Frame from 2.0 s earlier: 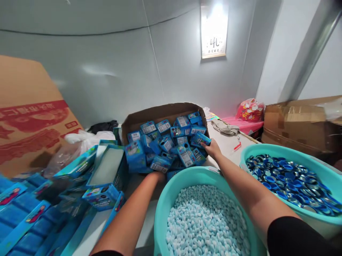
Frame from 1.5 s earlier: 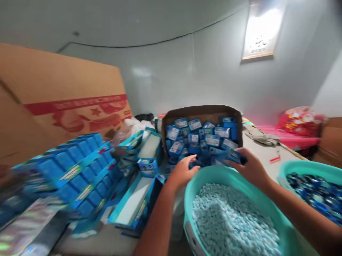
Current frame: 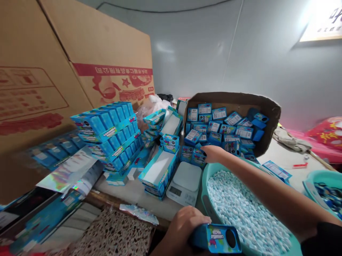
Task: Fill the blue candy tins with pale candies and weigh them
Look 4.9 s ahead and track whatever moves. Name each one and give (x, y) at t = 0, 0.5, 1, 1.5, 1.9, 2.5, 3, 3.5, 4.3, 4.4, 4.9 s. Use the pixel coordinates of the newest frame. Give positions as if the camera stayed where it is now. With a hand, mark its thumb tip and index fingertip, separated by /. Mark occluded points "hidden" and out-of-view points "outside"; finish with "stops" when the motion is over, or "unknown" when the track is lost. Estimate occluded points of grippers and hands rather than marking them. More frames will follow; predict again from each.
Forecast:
blue candy tin: (218, 239) (220, 241) (208, 225) (226, 245) (228, 158) (231, 162) (231, 162) (230, 164) (230, 168) (231, 171) (235, 179)
handful of pale candies: hidden hidden hidden hidden hidden hidden hidden (236, 188) (260, 164) (258, 165) (261, 169)
left hand: outside/(210, 222) outside/(214, 222) (205, 238)/(203, 207) outside/(221, 224) (234, 167)/(224, 156) (233, 170)/(227, 161) (232, 169)/(227, 160) (231, 169)/(229, 160) (226, 175)/(226, 167) (227, 176)/(228, 169) (231, 186)/(231, 179)
right hand: (207, 161)/(200, 153) (197, 162)/(195, 155) (205, 167)/(206, 164) (232, 191)/(226, 178) (233, 167)/(228, 172) (221, 178)/(216, 181) (220, 179)/(211, 188) (238, 177)/(231, 178) (258, 157)/(255, 152) (258, 158)/(255, 154) (264, 160)/(260, 157)

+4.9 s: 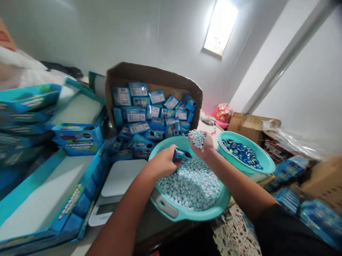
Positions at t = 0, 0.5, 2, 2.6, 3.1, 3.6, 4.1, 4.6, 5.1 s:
blue candy tin: (181, 156) (179, 157) (179, 158) (178, 156) (177, 152) (175, 151) (175, 151) (174, 149) (167, 144)
handful of pale candies: (198, 139) (188, 141) (188, 144) (186, 143) (183, 144) (181, 145) hidden hidden hidden
left hand: (179, 164)/(178, 157) (179, 164)/(178, 156) (178, 162)/(174, 156) (179, 163)/(176, 157) (177, 159)/(173, 153) (176, 155)/(180, 144) (176, 155)/(176, 147) (176, 154)/(177, 140) (171, 144)/(164, 131)
right hand: (199, 132)/(196, 130) (189, 133)/(186, 132) (188, 133)/(186, 136) (187, 135)/(185, 137) (185, 136)/(182, 135) (182, 141)/(181, 143) (181, 141)/(180, 143) (177, 141)/(177, 142) (168, 165)/(167, 166)

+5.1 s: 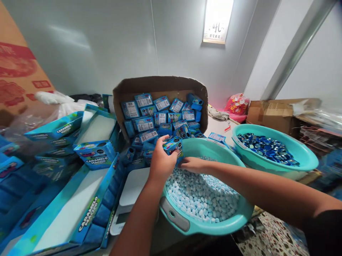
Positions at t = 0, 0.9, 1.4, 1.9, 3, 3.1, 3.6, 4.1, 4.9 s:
blue candy tin: (173, 149) (175, 149) (175, 148) (177, 150) (182, 157) (182, 157) (182, 155) stops
handful of pale candies: hidden hidden (185, 165) (192, 151) (186, 134) (185, 136) (184, 139) stops
left hand: (178, 149)/(169, 136) (178, 150)/(172, 137) (177, 152)/(173, 138) (180, 153)/(174, 139) (185, 159)/(182, 143) stops
right hand: (179, 170)/(178, 171) (173, 181)/(175, 182) (183, 177)/(182, 175) (192, 160)/(191, 158) (180, 136)/(180, 137) (179, 136)/(178, 138) (177, 134)/(178, 136) stops

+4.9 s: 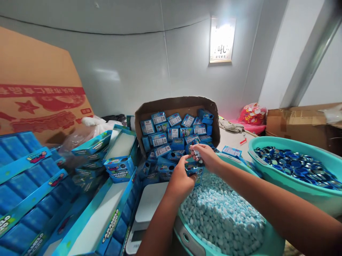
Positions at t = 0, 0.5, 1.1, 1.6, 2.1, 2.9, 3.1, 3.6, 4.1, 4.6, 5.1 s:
left hand: (195, 175)/(192, 157) (196, 174)/(192, 156) (196, 174)/(192, 156) (196, 173)/(192, 155) (199, 172)/(195, 154) (198, 170)/(191, 151) (198, 169)/(189, 151) (197, 168)/(190, 151) (197, 167)/(189, 151) (198, 172)/(191, 151) (195, 164)/(183, 150)
right hand: (190, 147)/(192, 151) (192, 146)/(193, 150) (192, 145)/(193, 149) (193, 145)/(193, 149) (194, 142)/(194, 147) stops

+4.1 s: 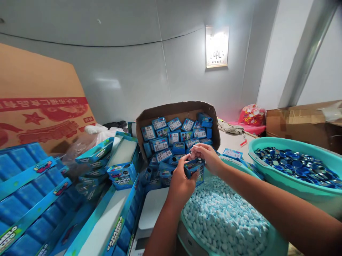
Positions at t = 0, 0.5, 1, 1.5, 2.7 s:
blue candy tin: (194, 171) (197, 172) (192, 170) (183, 162) (181, 163)
left hand: (198, 171)/(189, 155) (199, 176)/(192, 155) (196, 167)/(184, 154) (188, 163)/(178, 152) (186, 160)/(173, 153)
right hand: (193, 147)/(192, 152) (194, 145)/(192, 150) (193, 145)/(188, 156) (190, 148)/(185, 149) (206, 218)/(192, 191)

